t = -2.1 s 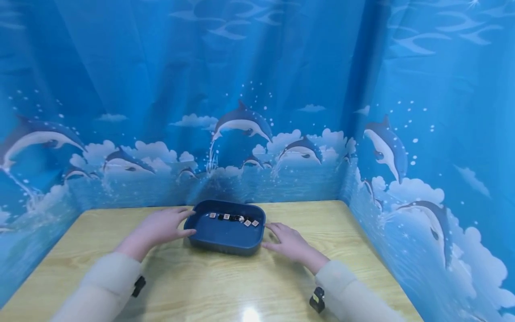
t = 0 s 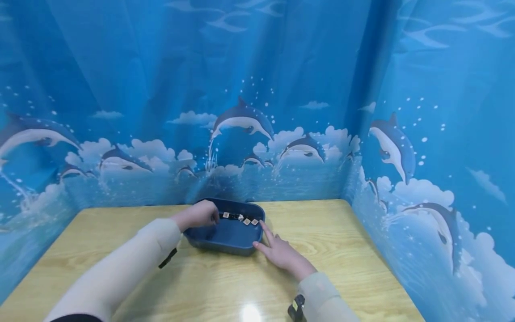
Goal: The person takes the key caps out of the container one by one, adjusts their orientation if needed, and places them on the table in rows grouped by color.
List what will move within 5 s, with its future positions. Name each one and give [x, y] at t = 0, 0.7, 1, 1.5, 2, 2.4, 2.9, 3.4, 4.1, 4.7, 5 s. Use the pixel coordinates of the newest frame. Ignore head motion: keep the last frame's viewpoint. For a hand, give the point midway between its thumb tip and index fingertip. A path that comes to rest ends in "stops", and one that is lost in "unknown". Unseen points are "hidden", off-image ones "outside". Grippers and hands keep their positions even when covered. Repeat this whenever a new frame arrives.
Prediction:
pale pink keycap: hidden [212, 237] [209, 256] [213, 270] stops
left hand: [215, 224] [213, 239] [211, 260] [214, 273] [216, 273] [217, 264] [229, 237] [241, 223] [251, 227] [250, 231] [251, 226]

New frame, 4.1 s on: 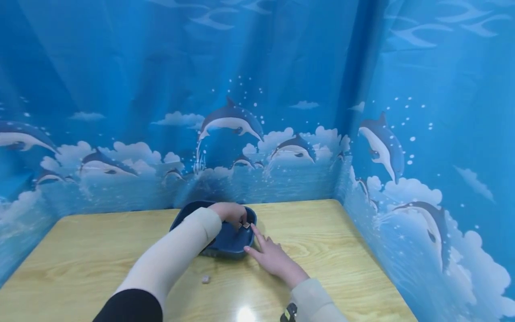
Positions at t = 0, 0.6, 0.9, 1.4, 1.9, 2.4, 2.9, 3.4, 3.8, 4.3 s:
pale pink keycap: hidden hidden [240, 226] [236, 223] [214, 248] [197, 267] [195, 277] stops
left hand: [242, 230] [241, 235] [241, 229] [238, 226] [216, 249] [197, 271] [195, 282] [195, 280] [194, 281] [195, 269]

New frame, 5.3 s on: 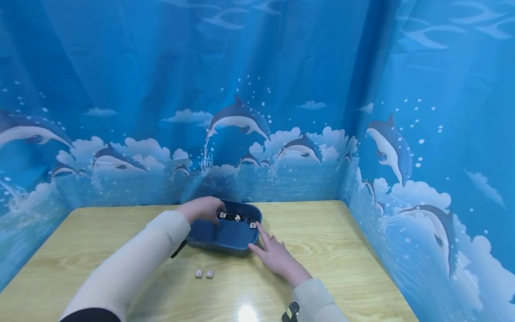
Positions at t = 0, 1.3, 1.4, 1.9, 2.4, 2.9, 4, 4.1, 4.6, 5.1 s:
pale pink keycap: [223, 215] hidden hidden [220, 224] [212, 225] [207, 242] [189, 271] stops
left hand: [222, 220] [218, 225] [217, 226] [219, 226] [214, 228] [210, 244] [189, 274] stops

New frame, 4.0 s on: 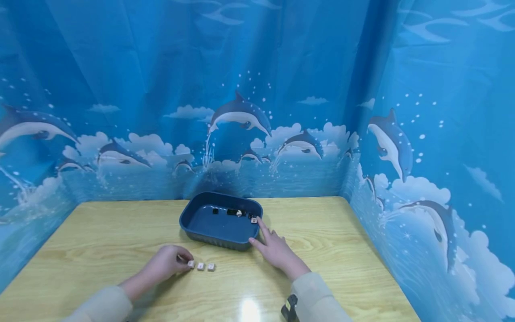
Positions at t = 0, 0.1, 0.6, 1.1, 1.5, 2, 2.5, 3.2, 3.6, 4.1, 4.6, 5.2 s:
pale pink keycap: [253, 220] [253, 220] [253, 220] [253, 220] [253, 220] [253, 220] [253, 220] [253, 220] [251, 220] [248, 220] [244, 219] [227, 227]
left hand: [191, 267] [191, 267] [191, 268] [190, 269] [192, 264] [205, 237] [230, 226] [252, 227] [254, 228] [251, 229] [247, 221] [231, 233]

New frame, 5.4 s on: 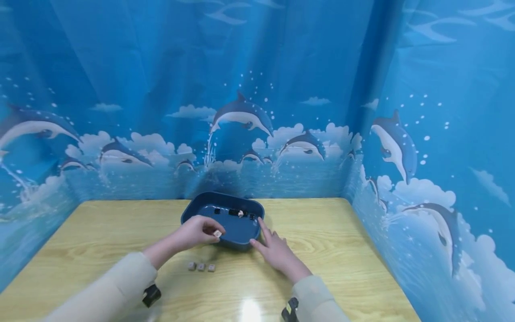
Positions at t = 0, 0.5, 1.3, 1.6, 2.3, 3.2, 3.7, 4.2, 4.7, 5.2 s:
pale pink keycap: [217, 233] [193, 251] [182, 264] stops
left hand: [221, 238] [196, 253] [184, 267] [183, 267] [182, 268] [186, 249] [213, 224] [237, 216] [243, 219] [243, 222]

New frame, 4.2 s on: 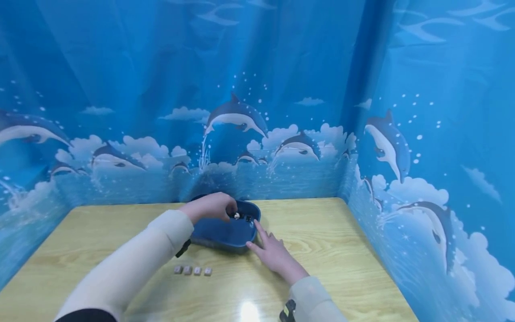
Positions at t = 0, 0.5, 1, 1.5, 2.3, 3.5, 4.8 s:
pale pink keycap: [237, 216] [237, 216] hidden hidden [225, 225] [167, 260] [166, 267]
left hand: [233, 218] [239, 221] [239, 224] [238, 225] [227, 229] [169, 262] [166, 269]

